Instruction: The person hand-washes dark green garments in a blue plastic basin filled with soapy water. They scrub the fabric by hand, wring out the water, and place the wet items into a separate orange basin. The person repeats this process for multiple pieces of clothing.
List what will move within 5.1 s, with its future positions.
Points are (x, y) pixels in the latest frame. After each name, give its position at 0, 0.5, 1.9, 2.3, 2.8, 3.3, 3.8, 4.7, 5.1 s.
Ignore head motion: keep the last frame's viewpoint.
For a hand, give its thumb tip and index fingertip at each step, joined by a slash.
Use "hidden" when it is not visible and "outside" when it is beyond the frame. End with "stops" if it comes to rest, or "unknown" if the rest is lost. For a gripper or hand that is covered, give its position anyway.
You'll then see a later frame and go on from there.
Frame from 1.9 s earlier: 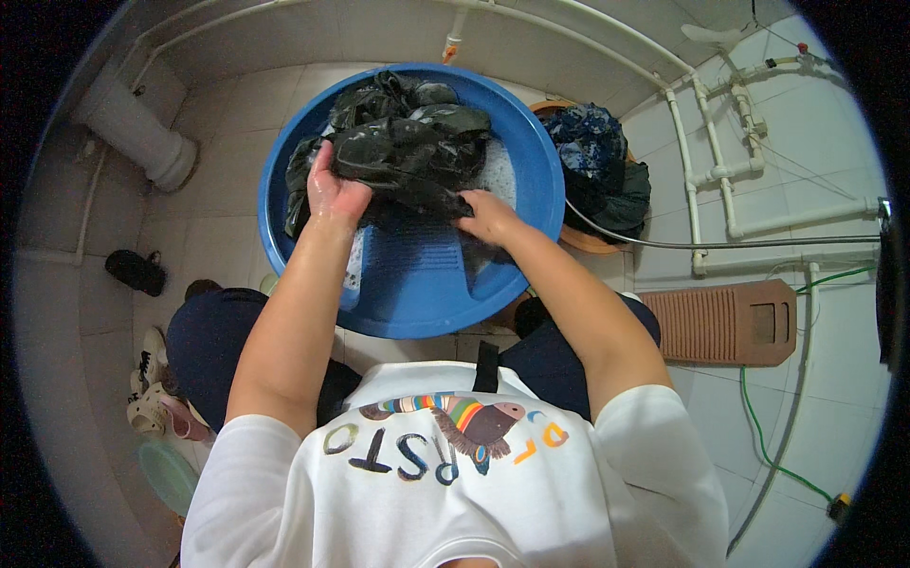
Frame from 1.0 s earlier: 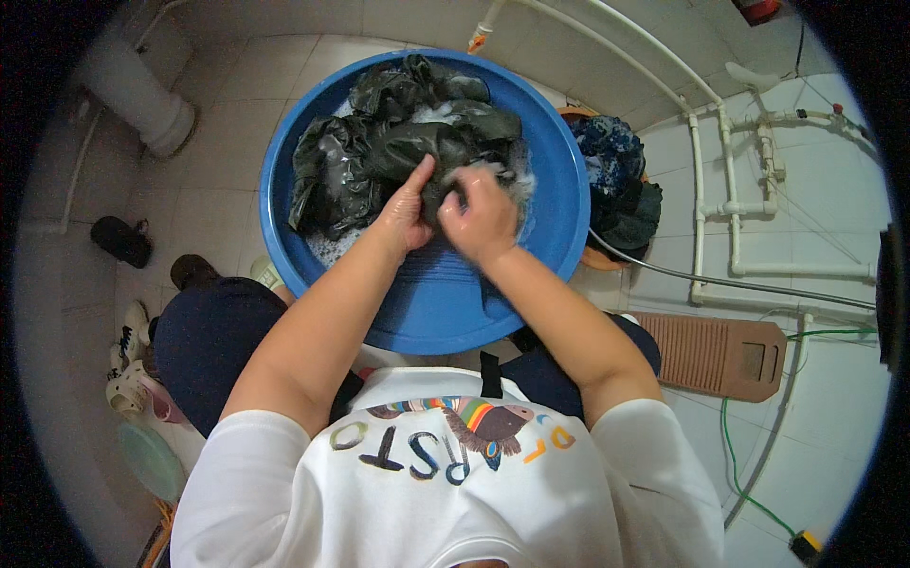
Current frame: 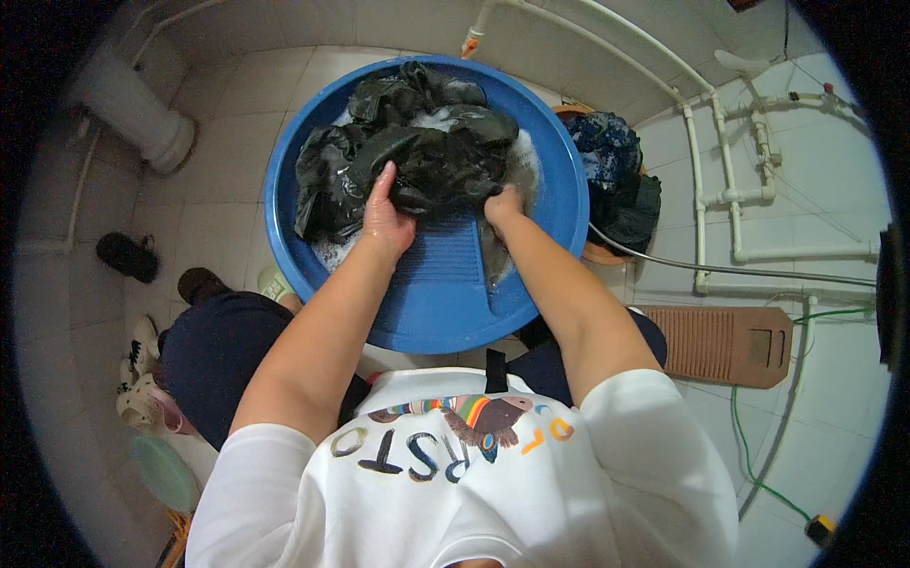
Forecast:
left hand: (390, 163)/(407, 160) (402, 183)/(425, 183) (402, 176)/(427, 183) (401, 190)/(422, 191) (389, 174)/(400, 173) (404, 176)/(422, 173) (406, 184)/(427, 183) (406, 172)/(421, 171) (396, 184)/(419, 187)
right hand: (490, 198)/(498, 185) (397, 226)/(405, 215) (394, 240)/(413, 229) (399, 219)/(415, 221) (486, 224)/(496, 199) (443, 199)/(453, 172) (420, 205)/(429, 205) (468, 186)/(477, 179) (397, 230)/(411, 228)

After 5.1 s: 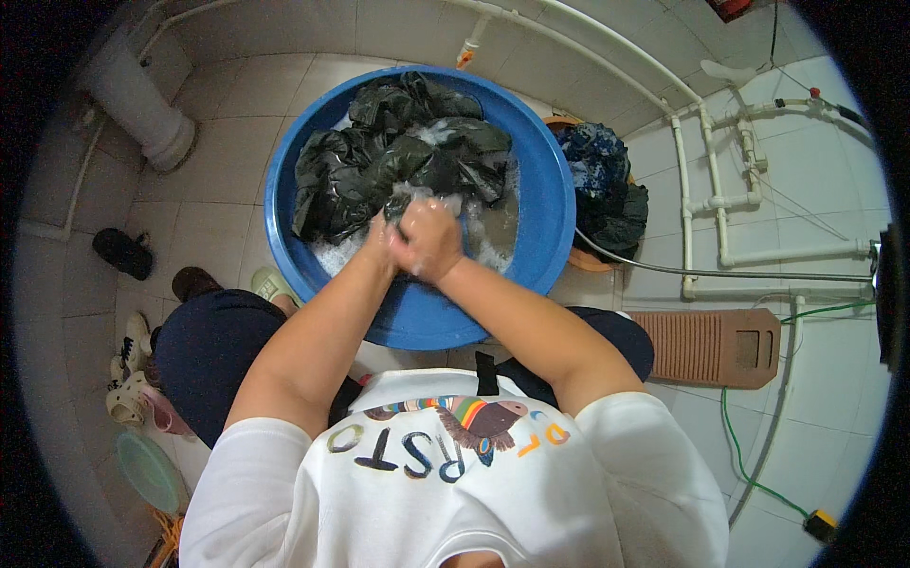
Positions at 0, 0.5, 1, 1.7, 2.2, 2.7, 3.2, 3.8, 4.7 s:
dark green garment: (405, 159) (408, 167) (412, 163) (411, 168) (416, 170) (410, 187) (411, 175) (431, 177) (441, 176)
left hand: (394, 189)/(416, 193) (410, 182)/(426, 187) (411, 177)/(425, 179) (412, 192)/(428, 202) (387, 157)/(412, 157) (392, 186)/(410, 190) (478, 269)/(472, 247) (416, 250)/(436, 230) (436, 152)/(395, 126)
right hand: (394, 232)/(408, 231) (444, 206)/(450, 208) (482, 209)/(487, 208) (412, 215)/(423, 220) (479, 212)/(478, 219) (489, 177)/(475, 177) (457, 220)/(475, 185) (502, 262)/(492, 243) (495, 175)/(522, 152)

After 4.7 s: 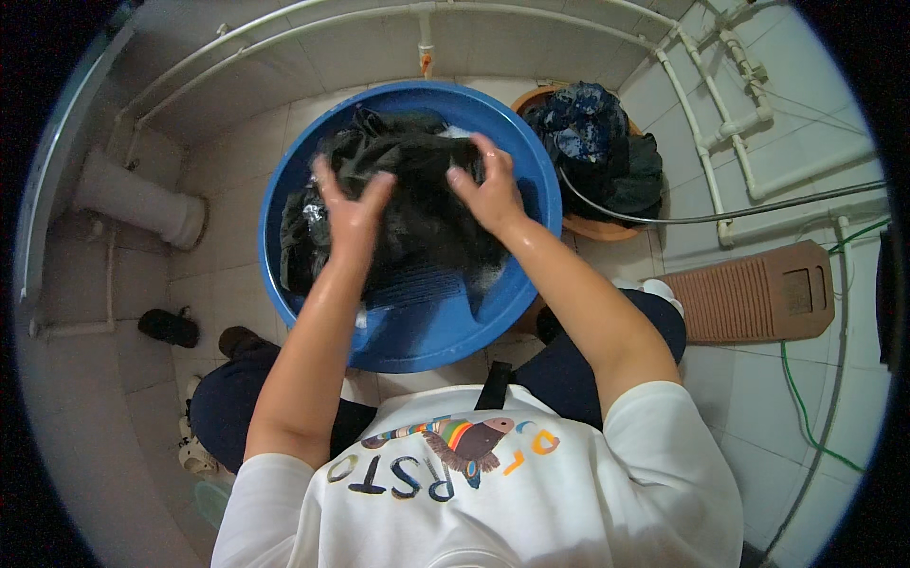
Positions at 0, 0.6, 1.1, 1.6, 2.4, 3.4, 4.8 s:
dark green garment: (401, 196) (399, 210) (400, 216) (383, 193) (390, 210) (374, 203) (384, 206)
left hand: (380, 177)/(342, 164) (423, 195)/(411, 170) (411, 182)/(400, 169) (378, 174)/(383, 174) (403, 207)/(386, 194) (376, 215)/(399, 214) (384, 202)/(402, 210)
right hand: (458, 176)/(482, 142) (463, 205)/(463, 200) (458, 205)/(459, 199) (428, 185)/(424, 175) (459, 173)/(476, 165) (367, 225)/(381, 226) (410, 197)/(424, 184)

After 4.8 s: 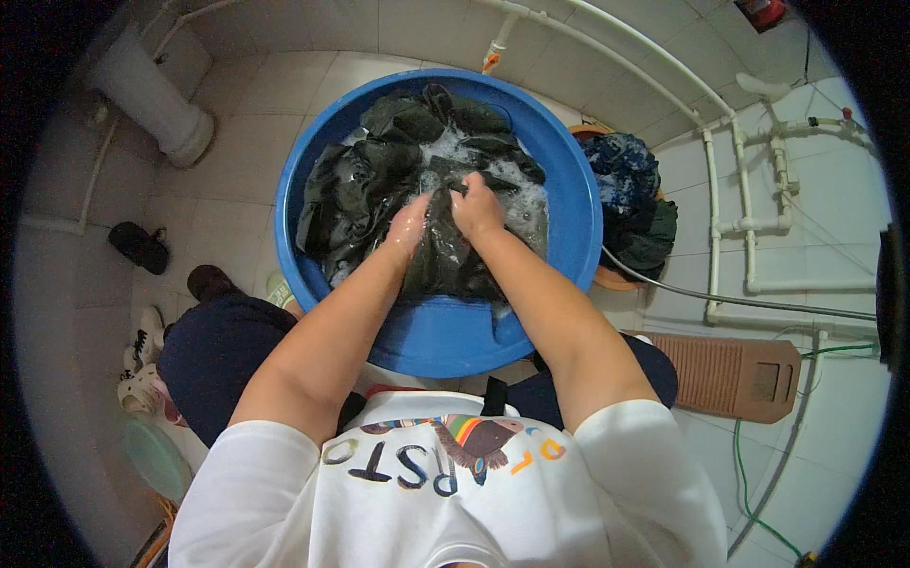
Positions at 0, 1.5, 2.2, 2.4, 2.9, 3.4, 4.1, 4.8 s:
dark green garment: (419, 192) (421, 193) (430, 200) (431, 202) (432, 198) (445, 219) (434, 223) (420, 210)
left hand: (424, 188)/(435, 202) (443, 187)/(451, 184) (449, 188)/(433, 181) (444, 177)/(441, 183) (462, 180)/(469, 186) (456, 196)/(447, 191) (408, 193)/(413, 176) (442, 267)/(441, 242)
right hand: (450, 192)/(466, 183) (462, 174)/(472, 192) (491, 216)/(511, 220) (486, 192)/(503, 190) (482, 175)/(487, 193) (551, 164)/(551, 166) (515, 192)/(521, 172) (516, 240)/(509, 229)

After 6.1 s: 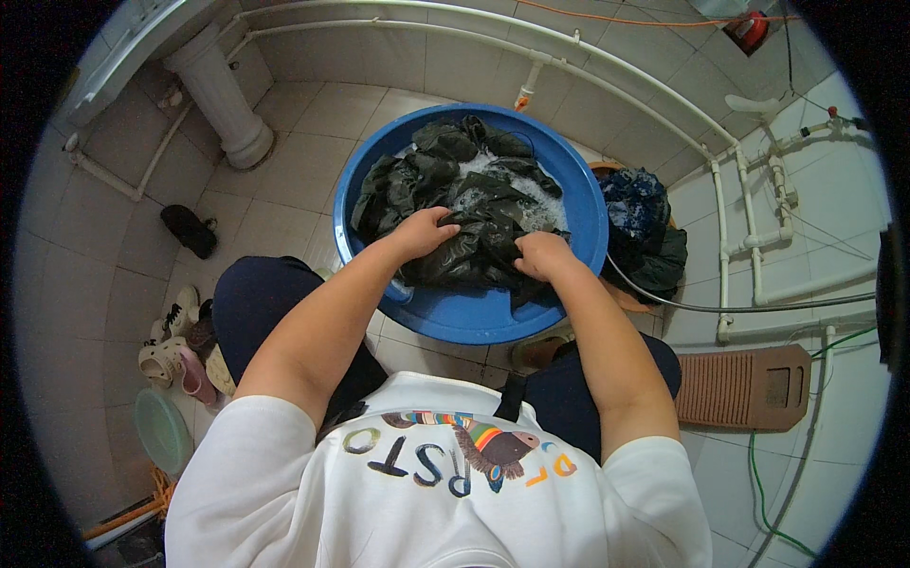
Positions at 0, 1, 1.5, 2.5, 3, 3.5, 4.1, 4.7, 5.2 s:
dark green garment: (458, 216) (450, 219) (462, 217) (467, 213) (456, 208) (460, 206) (464, 219) (465, 213) (463, 198)
left hand: (457, 229)/(447, 215) (443, 188)/(446, 196) (479, 235)/(481, 205) (464, 189)/(452, 193) (459, 180)/(464, 187) (461, 191)/(471, 198) (461, 195)/(455, 187) (474, 213)/(466, 187) (457, 189)/(463, 186)
right hand: (520, 263)/(524, 253) (519, 234)/(524, 226) (520, 232)/(532, 240) (521, 203)/(533, 205) (507, 206)/(516, 207) (485, 184)/(492, 199) (507, 229)/(515, 235) (517, 220)/(535, 215) (453, 235)/(443, 228)

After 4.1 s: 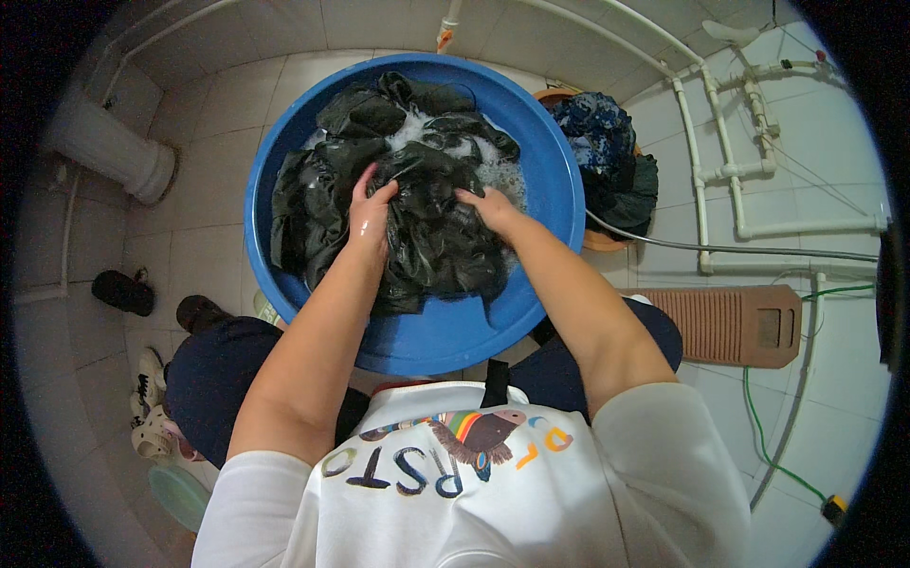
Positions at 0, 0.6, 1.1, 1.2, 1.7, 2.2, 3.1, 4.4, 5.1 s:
dark green garment: (405, 199) (404, 193) (398, 185) (401, 184) (405, 198) (389, 188) (406, 201) (408, 199) (392, 193)
left hand: (396, 180)/(386, 167) (416, 198)/(400, 164) (388, 171)/(395, 161) (385, 184)/(400, 166) (398, 178)/(389, 174) (387, 164)/(408, 171) (406, 183)/(397, 165) (414, 178)/(406, 170) (399, 186)/(407, 187)
right hand: (457, 196)/(467, 197) (468, 184)/(487, 172) (397, 244)/(383, 240) (381, 240)/(369, 235) (467, 178)/(494, 177) (393, 232)/(408, 223) (462, 191)/(483, 190) (477, 179)/(493, 193) (382, 213)/(398, 212)

